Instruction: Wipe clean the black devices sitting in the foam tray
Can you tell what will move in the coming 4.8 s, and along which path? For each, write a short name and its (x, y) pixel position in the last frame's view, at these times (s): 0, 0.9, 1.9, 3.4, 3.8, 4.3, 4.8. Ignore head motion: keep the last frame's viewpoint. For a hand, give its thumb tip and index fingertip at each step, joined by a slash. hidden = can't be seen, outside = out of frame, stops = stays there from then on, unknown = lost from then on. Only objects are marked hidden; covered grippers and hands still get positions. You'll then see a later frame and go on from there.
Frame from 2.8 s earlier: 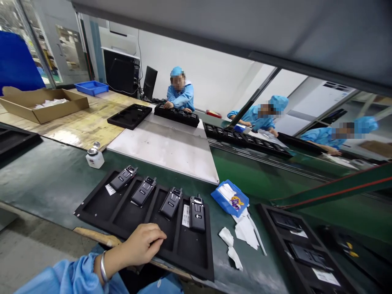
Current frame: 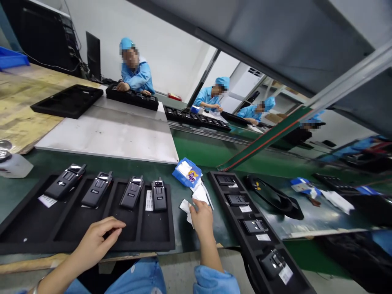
white cleaning cloth: (186, 207) (128, 229) (118, 231) (128, 181) (16, 161) outside (162, 201)
left hand: (120, 230)/(125, 229) (129, 240)/(132, 222) (116, 225)/(116, 208) (77, 225)/(86, 220) (103, 224)/(99, 228) (80, 229)/(90, 227) (93, 217)/(100, 213)
right hand: (191, 204)/(191, 199) (135, 223)/(139, 223) (125, 234)/(121, 226) (133, 186)/(130, 181) (30, 163)/(21, 164) (16, 163)/(13, 164) (164, 201)/(162, 197)

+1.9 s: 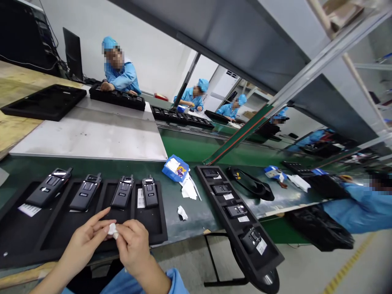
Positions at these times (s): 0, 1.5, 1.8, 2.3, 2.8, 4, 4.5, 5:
white cleaning cloth: (113, 230) (117, 182) outside outside (153, 198) (146, 208) (106, 206) (106, 205)
black handheld device: (122, 193) (122, 193) (122, 193) (122, 193) (122, 193) (108, 213) stops
left hand: (110, 225)/(109, 210) (68, 230)/(78, 224) (96, 227)/(92, 232) (72, 234)/(83, 230) (85, 220)/(92, 216) (112, 223)/(100, 196) (112, 224)/(103, 196) (113, 224)/(104, 194)
right hand: (120, 233)/(115, 226) (125, 186)/(122, 182) (10, 170)/(0, 172) outside (156, 198)/(155, 195) (152, 210)/(148, 203) (123, 206)/(110, 207) (122, 205)/(111, 207)

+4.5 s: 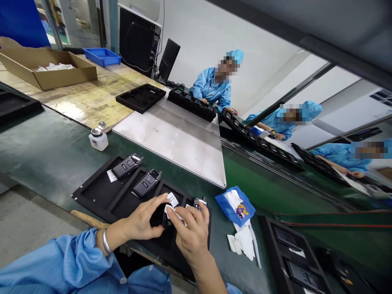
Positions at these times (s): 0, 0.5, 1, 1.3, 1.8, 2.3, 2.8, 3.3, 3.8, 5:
white cleaning cloth: (171, 211) (172, 211) (176, 211) (176, 212) (175, 207) (174, 212) (176, 216) (209, 226) (209, 237) (214, 241)
black handheld device: (164, 216) (163, 216) (165, 216) (165, 216) (164, 213) (163, 217) (164, 219) (165, 215) (165, 213) (172, 197)
black handheld device: (199, 205) (199, 205) (199, 205) (199, 205) (199, 205) (199, 205) (199, 205) (199, 205) (199, 205) (209, 221)
left hand: (160, 223)/(165, 195) (160, 223)/(165, 194) (160, 223)/(168, 194) (161, 223)/(168, 195) (160, 223)/(168, 195) (159, 224)/(168, 197) (160, 223)/(168, 196) (161, 223)/(168, 196) (161, 220)/(168, 195) (205, 227)/(208, 193)
right hand: (180, 217)/(168, 210) (181, 216)/(169, 211) (183, 213)/(172, 210) (182, 213)/(171, 211) (183, 211)/(172, 210) (182, 211)/(171, 210) (183, 210)/(171, 208) (213, 232)/(210, 223) (211, 243)/(210, 235) (216, 244)/(214, 236)

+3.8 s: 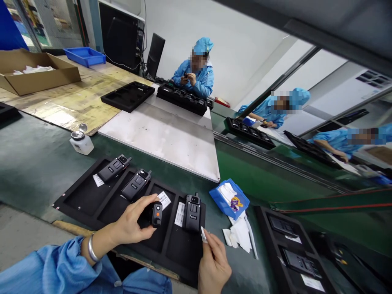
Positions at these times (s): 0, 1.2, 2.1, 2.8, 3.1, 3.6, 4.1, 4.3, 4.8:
white cleaning cloth: (203, 234) (209, 238) (207, 251) (199, 247) (200, 247) (198, 233) (199, 230) (211, 232) (199, 246)
black handheld device: (155, 214) (163, 196) stops
black handheld device: (192, 212) (194, 213) (185, 243) (185, 248) (186, 249) (186, 244) (185, 239) (184, 241) (186, 245)
left hand: (152, 222)/(155, 195) (198, 225)/(200, 189) (179, 251)/(192, 219) (179, 252)/(194, 221) (178, 251)/(193, 219) (178, 250)/(193, 219) (179, 250)/(192, 220) (179, 250)/(191, 217) (179, 250)/(192, 220)
right hand: (205, 241)/(204, 232) (210, 241)/(208, 232) (213, 260)/(207, 253) (207, 248)/(194, 244) (206, 246)/(193, 244) (205, 244)/(193, 241) (209, 237)/(196, 233) (219, 236)/(208, 229) (209, 248)/(197, 243)

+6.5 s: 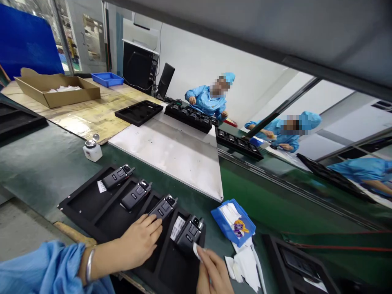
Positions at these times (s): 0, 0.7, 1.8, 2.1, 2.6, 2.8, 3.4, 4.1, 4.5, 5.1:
white cleaning cloth: hidden (202, 200) (150, 222) (139, 227) (133, 230) (132, 230) (138, 245) (134, 176) (125, 179) (121, 176)
left hand: (157, 243)/(166, 229) (150, 247)/(159, 235) (145, 220)/(148, 217) (138, 221)/(142, 221) (131, 223)/(132, 223) (125, 218)/(130, 213) (118, 187)/(115, 170) (110, 212)/(115, 196) stops

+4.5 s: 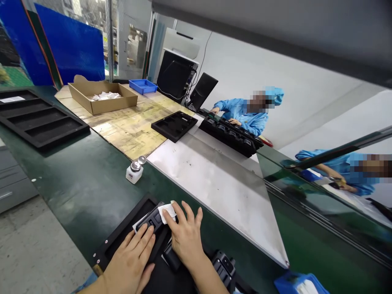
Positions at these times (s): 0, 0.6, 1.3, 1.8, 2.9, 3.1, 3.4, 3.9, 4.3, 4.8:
white cleaning cloth: (167, 212) (162, 207) (163, 210) (164, 204) (166, 211) (168, 215) (172, 229) (151, 221) (154, 224) (153, 224)
left hand: (148, 258)/(158, 237) (148, 259)/(157, 238) (150, 256)/(158, 239) (151, 256)/(157, 238) (151, 257)/(158, 241) (151, 256)/(157, 242) (148, 258)/(155, 244) (143, 260)/(151, 243) (141, 262)/(150, 243) (137, 261)/(148, 245)
right hand: (173, 222)/(164, 211) (172, 222)/(163, 210) (171, 223)/(163, 211) (172, 219)/(164, 205) (173, 226)/(165, 209) (173, 227)/(167, 214) (176, 236)/(169, 228) (154, 237)/(152, 222) stops

